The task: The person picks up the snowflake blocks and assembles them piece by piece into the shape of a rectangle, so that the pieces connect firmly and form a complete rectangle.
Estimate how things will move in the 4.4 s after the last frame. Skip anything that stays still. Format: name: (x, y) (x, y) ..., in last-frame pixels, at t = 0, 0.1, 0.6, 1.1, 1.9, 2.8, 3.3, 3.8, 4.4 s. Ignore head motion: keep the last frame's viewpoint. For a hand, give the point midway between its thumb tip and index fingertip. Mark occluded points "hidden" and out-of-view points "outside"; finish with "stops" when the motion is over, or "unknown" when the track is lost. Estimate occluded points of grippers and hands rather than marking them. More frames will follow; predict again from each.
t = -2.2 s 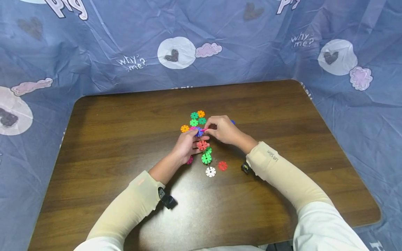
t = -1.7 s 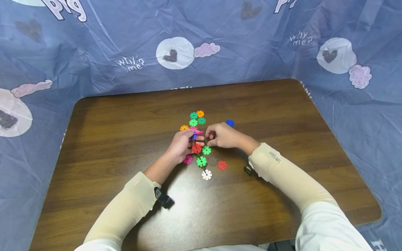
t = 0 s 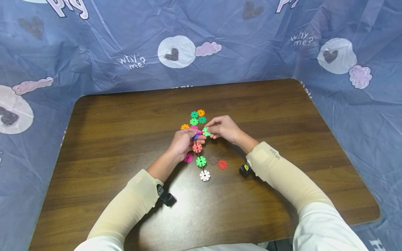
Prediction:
multicolored snowflake block assembly: (198, 149) (198, 148) (198, 148) (198, 148) (200, 147) (200, 148) (198, 149) (199, 151) (205, 156)
white snowflake block: hidden hidden hidden (230, 130) (232, 132) (216, 128) (215, 130) (215, 132) (209, 132)
left hand: (197, 131) (197, 131) (200, 129) (201, 130) (202, 130) (203, 130) (202, 132) (202, 132) (203, 135)
right hand: (204, 129) (204, 129) (204, 128) (227, 130) (228, 132) (213, 129) (212, 131) (210, 131) (207, 132)

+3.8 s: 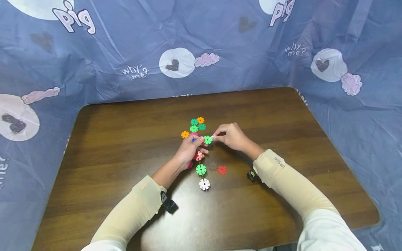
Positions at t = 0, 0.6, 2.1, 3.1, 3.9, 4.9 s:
multicolored snowflake block assembly: (199, 156) (205, 161) (198, 162) (200, 167) (203, 167) (198, 171)
light green snowflake block: (208, 140) (204, 142) (195, 144) (199, 148) (198, 148) (188, 159)
white snowflake block: (214, 137) (208, 137) (198, 139) (202, 143) (202, 142) (186, 149)
brown snowflake block: (213, 166) hidden (209, 139) (207, 138) (205, 137) (187, 144)
left hand: (202, 138) (203, 141) (196, 140) (200, 144) (200, 144) (192, 149)
right hand: (210, 137) (206, 137) (207, 137) (205, 136) (202, 135) (213, 155)

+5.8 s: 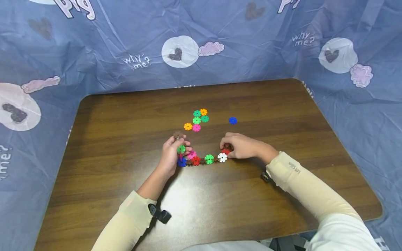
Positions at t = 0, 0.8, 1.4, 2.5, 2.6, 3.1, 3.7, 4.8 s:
multicolored snowflake block assembly: (195, 160) (196, 159) (196, 160) (201, 160) (201, 161) (199, 159) (199, 159) (203, 158)
brown snowflake block: (178, 135) (177, 133) (180, 133) (184, 133) (184, 133) (181, 133) (180, 134) (186, 133)
red snowflake block: (225, 152) (228, 134) (201, 128) (190, 132) (190, 132) (187, 132) (186, 133) (193, 131)
pink snowflake block: (192, 155) (192, 155) (192, 155) (192, 155) (192, 155) (192, 155) (198, 140) (200, 132)
right hand: (221, 152) (221, 137) (196, 131) (188, 134) (188, 134) (194, 140) (196, 139) (199, 132)

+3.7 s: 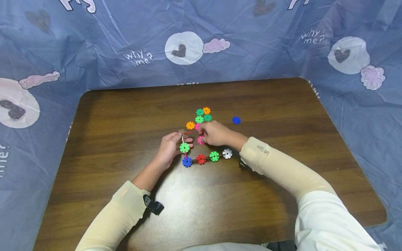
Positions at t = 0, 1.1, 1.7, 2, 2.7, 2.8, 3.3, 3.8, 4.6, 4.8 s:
magenta snowflake block: (186, 155) (191, 153) (193, 155) (194, 155) (193, 156) (193, 155) (193, 158) (192, 158) (193, 153) (193, 153)
light green snowflake block: (184, 148) (190, 146) (192, 148) (192, 147) (192, 149) (191, 148) (191, 151) (191, 152) (193, 147) (193, 147)
red snowflake block: (189, 133) (195, 131) (196, 133) (196, 134) (195, 134) (195, 134) (195, 137) (194, 137) (198, 132) (198, 132)
pink snowflake block: (201, 140) (203, 132) (203, 132) (203, 133) (201, 132) (202, 132) (202, 136) (201, 136) (205, 132) (205, 132)
blue snowflake block: (236, 120) (236, 120) (236, 120) (236, 120) (236, 120) (236, 120) (236, 121) (237, 121) (214, 131) (213, 131)
left hand: (184, 133) (190, 131) (192, 132) (192, 132) (193, 134) (194, 134) (199, 137) (199, 138) (203, 132) (203, 132)
right hand: (199, 138) (201, 131) (201, 131) (201, 131) (201, 129) (202, 129) (217, 119) (232, 121) (211, 131) (211, 132)

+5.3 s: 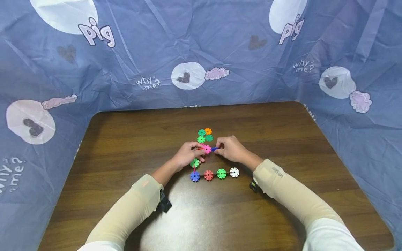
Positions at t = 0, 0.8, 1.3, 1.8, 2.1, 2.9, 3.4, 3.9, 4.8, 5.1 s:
teal snowflake block: (209, 138) (209, 138) (209, 138) (209, 138) (209, 138) (215, 140) (219, 147) stops
right hand: (213, 150) (212, 149) (211, 149) (209, 148) (212, 146) (212, 140) (218, 144) (215, 144) stops

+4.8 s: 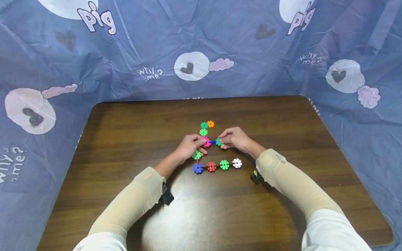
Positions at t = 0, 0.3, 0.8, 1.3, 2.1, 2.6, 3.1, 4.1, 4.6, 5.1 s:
orange snowflake block: (210, 124) (210, 124) (210, 124) (210, 124) (210, 124) (210, 124) (213, 125) (228, 142) stops
left hand: (204, 141) (204, 140) (203, 140) (203, 141) (205, 140) (206, 143) (207, 141) (217, 146) stops
right hand: (216, 139) (216, 139) (217, 138) (217, 138) (215, 138) (215, 125) (212, 125) (226, 141) stops

